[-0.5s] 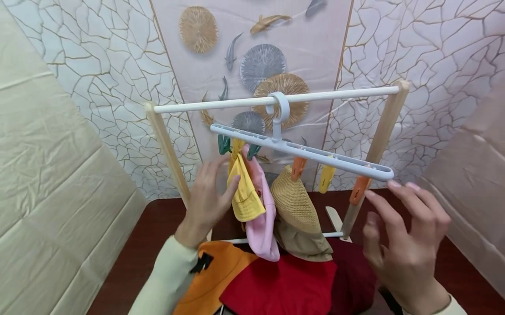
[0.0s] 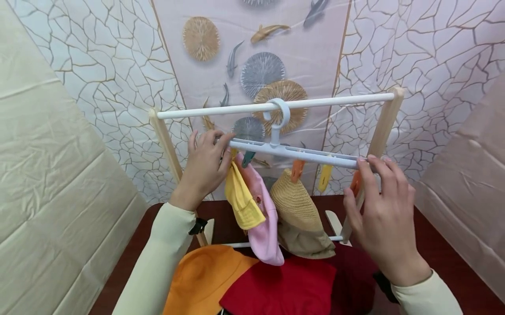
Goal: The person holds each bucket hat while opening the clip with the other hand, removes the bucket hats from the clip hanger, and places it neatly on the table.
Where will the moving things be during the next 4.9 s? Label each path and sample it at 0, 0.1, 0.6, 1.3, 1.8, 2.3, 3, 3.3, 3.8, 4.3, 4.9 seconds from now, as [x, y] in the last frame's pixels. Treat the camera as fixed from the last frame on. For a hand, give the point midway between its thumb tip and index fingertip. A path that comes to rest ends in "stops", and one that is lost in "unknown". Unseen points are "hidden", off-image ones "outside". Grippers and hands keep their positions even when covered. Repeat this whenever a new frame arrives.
yellow bucket hat: [244, 199] [244, 199] [244, 199] [247, 242] [259, 243] [267, 244] [263, 245] [260, 238] [259, 237] [261, 243] [274, 258]
left hand: [238, 142] [237, 144] [233, 167] [251, 180] [244, 193] [249, 206] [262, 183] [262, 180] [263, 182] [263, 181] [252, 221]
right hand: [357, 174] [356, 169] [316, 176] [254, 210] [267, 211] [268, 209] [265, 208] [261, 204] [258, 203] [264, 212] [286, 229]

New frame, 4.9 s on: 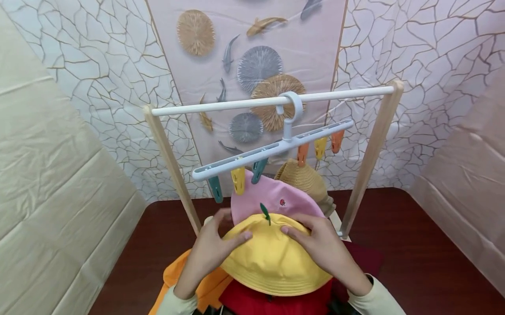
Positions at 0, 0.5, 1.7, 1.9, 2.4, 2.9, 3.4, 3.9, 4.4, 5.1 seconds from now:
yellow bucket hat: [272, 255] [271, 272] [251, 289] stops
pale blue clip hanger: [282, 146] [282, 146] [282, 146] [282, 146] [282, 146] [282, 146] [277, 146] [269, 153] [281, 158] [285, 150]
left hand: [250, 218] [245, 264] [222, 289] [221, 289] [226, 271] [203, 165] [212, 155] [238, 185] [316, 230] [263, 132]
right hand: [284, 226] [291, 246] [298, 294] [300, 296] [310, 278] [337, 175] [322, 145] [287, 163] [306, 199] [351, 185]

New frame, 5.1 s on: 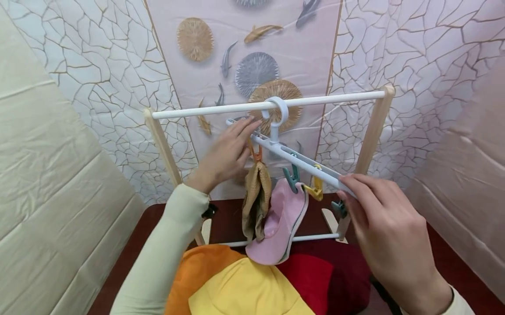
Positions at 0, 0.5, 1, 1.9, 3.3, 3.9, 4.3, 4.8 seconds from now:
pink bucket hat: [280, 223] [280, 223] [306, 204] [312, 208] [319, 219] [350, 250] [345, 253] [334, 269]
left hand: [260, 134] [255, 142] [254, 151] [305, 166] [313, 155] [309, 216] [312, 275] [296, 280]
right hand: [343, 184] [360, 158] [333, 180] [321, 182] [339, 201] [399, 218] [404, 222] [387, 237]

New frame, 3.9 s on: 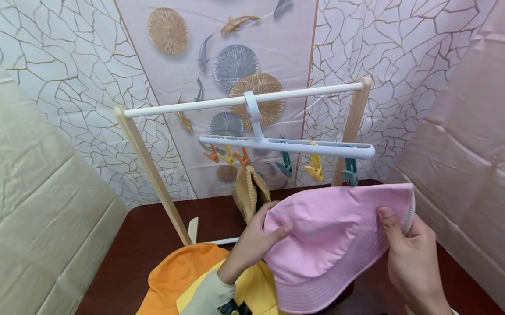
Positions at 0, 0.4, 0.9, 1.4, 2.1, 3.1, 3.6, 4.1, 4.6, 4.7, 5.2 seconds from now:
pink bucket hat: [331, 242] [327, 246] [317, 260] [318, 265] [312, 269] [311, 266] [307, 265] [303, 266] [291, 278] stops
left hand: [292, 211] [297, 268] [282, 274] [272, 304] [274, 297] [288, 278] [289, 279] [287, 278] [255, 194] [255, 186] [256, 176]
right hand: [378, 208] [383, 212] [368, 226] [359, 234] [347, 258] [337, 278] [337, 279] [327, 263] [276, 205] [271, 195] [344, 175]

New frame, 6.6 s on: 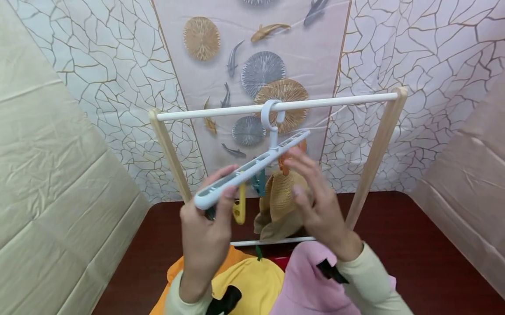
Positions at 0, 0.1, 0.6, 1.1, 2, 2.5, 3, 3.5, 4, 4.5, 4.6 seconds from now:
tan woven bucket hat: [281, 207] [281, 207] [281, 207] [281, 207] [295, 216] [298, 223] [300, 235] [300, 237] [297, 234] [302, 244] [302, 244]
pale blue clip hanger: [267, 158] [262, 159] [263, 156] [274, 151] [271, 151] [271, 151] [271, 151] [274, 152] [273, 150] [269, 148] [269, 148]
left hand: [240, 177] [221, 172] [200, 158] unknown
right hand: [294, 172] [303, 153] [325, 150] [338, 150] [315, 193] [306, 200] [308, 200] [309, 201] [306, 201] [307, 206] [309, 206]

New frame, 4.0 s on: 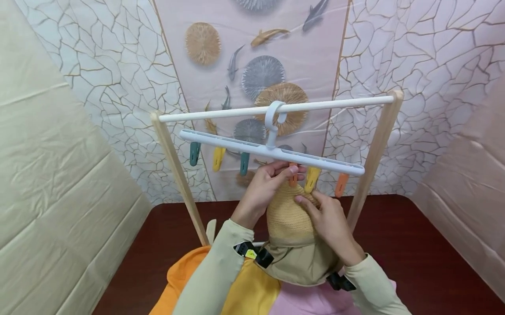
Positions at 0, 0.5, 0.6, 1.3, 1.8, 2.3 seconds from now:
tan woven bucket hat: [294, 234] [297, 243] [298, 243] [294, 236] [284, 238] [281, 242]
left hand: [303, 165] [295, 166] [292, 175] [283, 238] [267, 242] [256, 236]
right hand: [305, 202] [306, 208] [308, 208] [306, 203] [300, 206] [300, 213]

